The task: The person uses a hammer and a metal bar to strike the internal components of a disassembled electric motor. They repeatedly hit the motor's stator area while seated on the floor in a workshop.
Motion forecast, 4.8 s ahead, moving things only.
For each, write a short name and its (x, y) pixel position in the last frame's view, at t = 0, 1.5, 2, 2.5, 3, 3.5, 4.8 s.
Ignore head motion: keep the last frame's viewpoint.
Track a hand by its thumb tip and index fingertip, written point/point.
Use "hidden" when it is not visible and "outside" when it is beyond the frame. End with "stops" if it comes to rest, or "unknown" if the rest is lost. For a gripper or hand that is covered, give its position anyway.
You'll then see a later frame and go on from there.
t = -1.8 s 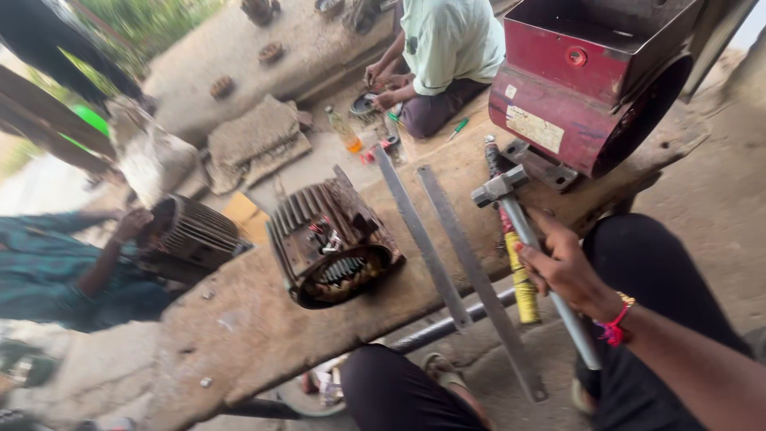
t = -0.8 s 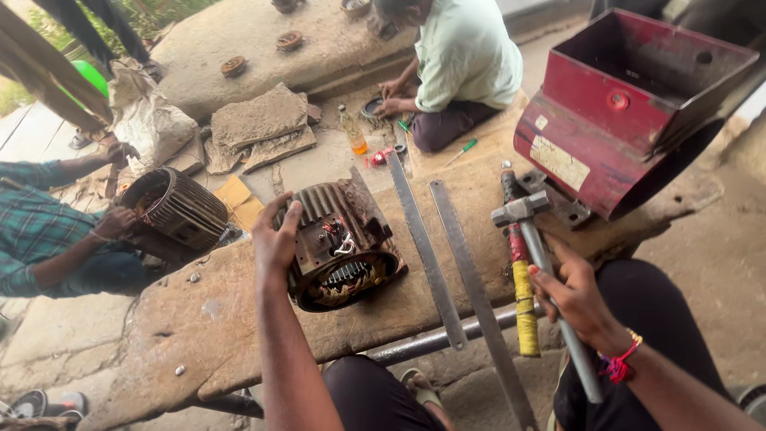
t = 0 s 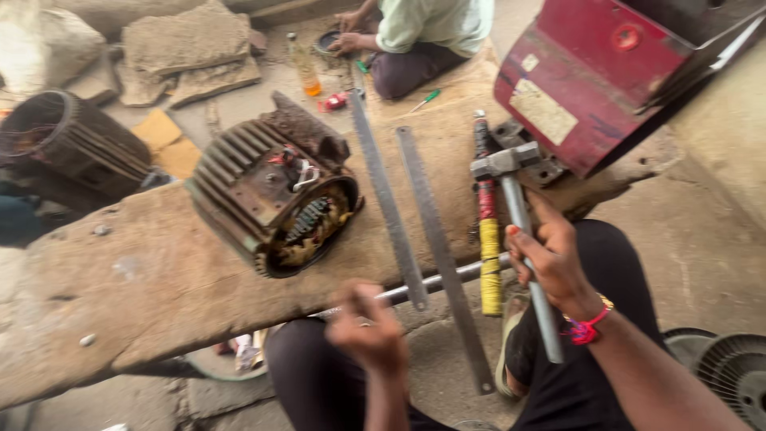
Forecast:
steel-handled hammer: (518, 213) (529, 217) (529, 237) (495, 224) (493, 221) (491, 219) (367, 265)
long dark hacksaw blade: (444, 260) (392, 306) (425, 304) (468, 280) (476, 274) stops
left hand: (363, 293)/(365, 294) (442, 408)/(444, 391) (433, 370)/(443, 357) (434, 315)/(461, 318) (447, 316)/(476, 319) stops
right hand: (510, 231)/(515, 184) (520, 232)/(525, 180) (521, 256)/(522, 222) (490, 246)/(491, 205) (486, 247)/(496, 195) (485, 246)/(495, 192) (398, 286)/(352, 258)

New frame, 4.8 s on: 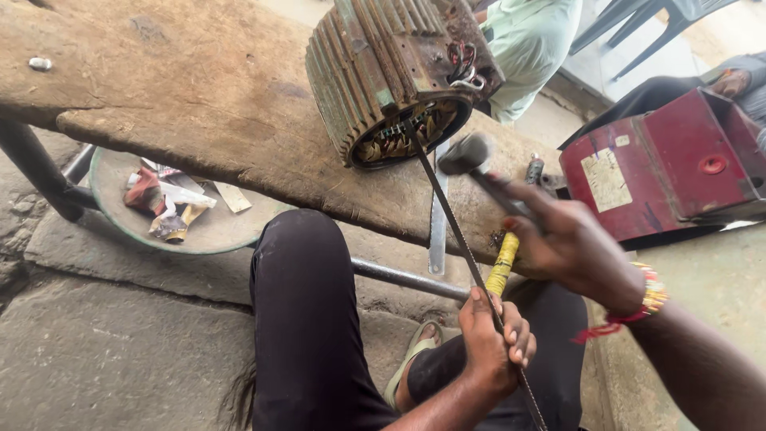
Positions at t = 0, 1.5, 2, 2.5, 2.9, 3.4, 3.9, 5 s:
steel-handled hammer: (500, 192) (512, 180) (473, 188) (516, 196) (551, 201) (493, 181) (513, 178) (549, 218)
long dark hacksaw blade: (478, 278) (467, 243) (465, 253) (471, 263) (467, 251) (468, 250) (463, 247) (462, 263)
left hand: (468, 287)/(496, 306) (455, 245)/(482, 263) (454, 241)/(479, 260) (461, 270)/(487, 287) (457, 260)/(485, 279) (455, 250)/(481, 269) (455, 255)/(478, 274) (461, 281)/(482, 294)
right hand: (513, 227)/(493, 176) (511, 214)/(500, 162) (500, 218)/(473, 175) (523, 229)/(510, 176) (557, 234)/(553, 178) (507, 213)/(492, 168) (511, 209)/(497, 160) (550, 241)/(547, 192)

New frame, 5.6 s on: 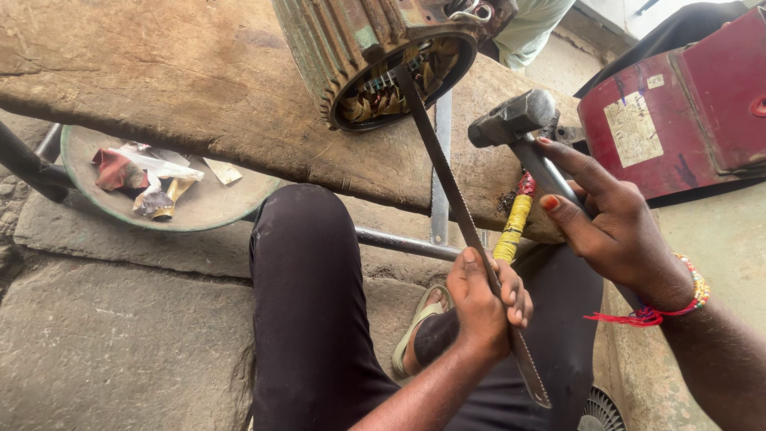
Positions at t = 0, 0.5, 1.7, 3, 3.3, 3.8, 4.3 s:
steel-handled hammer: (546, 175) (554, 164) (554, 159) (461, 144) (477, 141) (462, 163) (514, 143)
long dark hacksaw blade: (470, 235) (469, 238) (473, 245) (448, 223) (449, 223) (450, 235) (451, 236)
left hand: (465, 248)/(494, 262) (467, 259)/(496, 276) (467, 264)/(496, 280) (437, 226)/(466, 241) (433, 220)/(460, 236) (435, 232)/(462, 245) (440, 245)/(467, 262)
right hand: (548, 203)/(545, 142) (557, 198)/(560, 135) (547, 190)/(553, 128) (478, 179)/(461, 129) (489, 171)/(475, 109) (481, 194)/(461, 140) (515, 183)/(505, 126)

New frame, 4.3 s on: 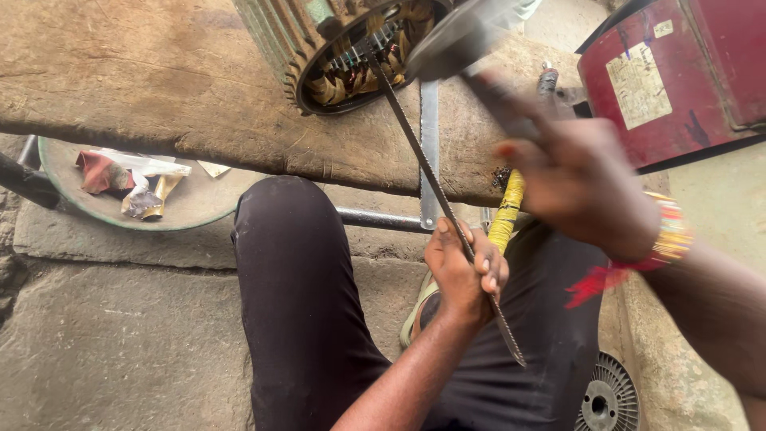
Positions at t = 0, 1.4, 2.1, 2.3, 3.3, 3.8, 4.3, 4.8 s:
steel-handled hammer: (503, 105) (534, 139) (461, 130) (508, 111) (462, 123) (469, 101) (519, 160) (448, 127)
long dark hacksaw blade: (448, 211) (451, 217) (443, 212) (447, 218) (442, 214) (436, 204) (437, 229) (430, 205)
left hand: (436, 221)/(466, 237) (445, 232)/(476, 247) (441, 236)/(471, 252) (441, 236)/(470, 249) (425, 209)/(458, 223) (420, 206)/(451, 221) (434, 249)/(467, 266) (424, 213)/(455, 226)
right hand: (507, 150)/(490, 87) (537, 171)/(538, 102) (472, 164)/(454, 109) (491, 146)/(480, 83) (476, 154)/(454, 94) (484, 149)/(461, 82) (517, 190)/(508, 123) (463, 160)/(442, 98)

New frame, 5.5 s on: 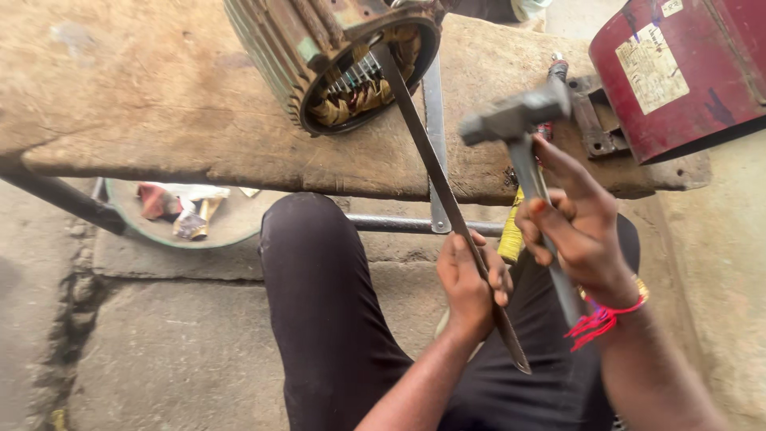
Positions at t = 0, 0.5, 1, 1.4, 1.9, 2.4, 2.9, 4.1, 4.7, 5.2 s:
steel-handled hammer: (529, 177) (541, 195) (546, 192) (548, 189) (440, 168) (469, 127) (483, 119) (462, 133) (454, 124) (531, 186)
long dark hacksaw blade: (450, 207) (449, 233) (450, 236) (460, 242) (452, 248) (449, 241) (450, 237) (439, 219) (439, 214) (438, 235)
left hand: (454, 234)/(477, 237) (460, 248)/(473, 256) (448, 247)/(472, 254) (457, 251)/(481, 255) (450, 255)/(476, 261) (448, 256)/(472, 264) (443, 242)/(468, 251) (431, 220)/(455, 229) (423, 209)/(449, 215) (441, 252)/(463, 262)
right hand: (529, 201)/(534, 137) (546, 214)/(548, 163) (548, 210)/(552, 161) (548, 218)/(562, 160) (464, 188)/(431, 135) (468, 162)/(449, 102) (488, 151)/(475, 85) (469, 162)/(448, 104) (467, 155)/(450, 90) (529, 211)/(533, 156)

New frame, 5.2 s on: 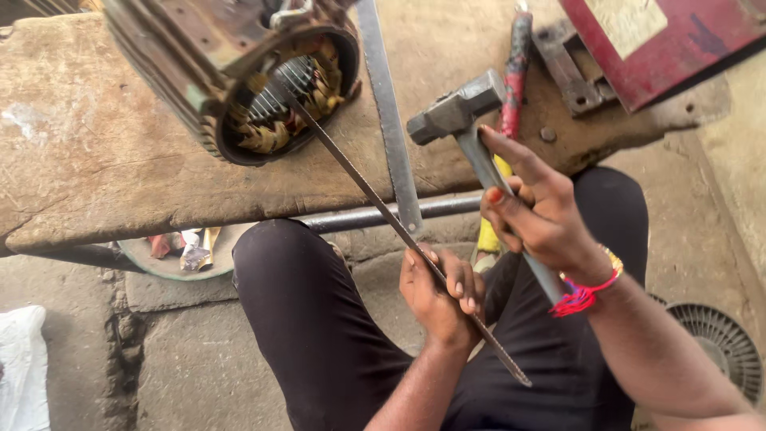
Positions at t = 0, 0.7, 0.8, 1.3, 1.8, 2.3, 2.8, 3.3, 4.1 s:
steel-handled hammer: (485, 165) (442, 123) (391, 137) (374, 139) (425, 145) (466, 156) (459, 151) (401, 112) (367, 152)
long dark hacksaw blade: (401, 231) (391, 209) (392, 205) (387, 211) (392, 224) (402, 232) (407, 241) (403, 239) (412, 253)
left hand: (406, 250)/(432, 256) (385, 217)/(413, 223) (386, 217)/(415, 223) (383, 216)/(411, 222) (387, 230)/(414, 233) (405, 247)/(431, 253) (407, 255)/(435, 259) (404, 256)/(432, 262) (400, 253)/(427, 259)
right hand: (486, 193)/(482, 130) (438, 161)/(417, 97) (412, 161)/(380, 102) (403, 162)/(357, 101) (432, 173)/(408, 110) (468, 186)/(461, 121) (466, 176)/(454, 110) (411, 148)/(371, 86) (387, 177)/(343, 120)

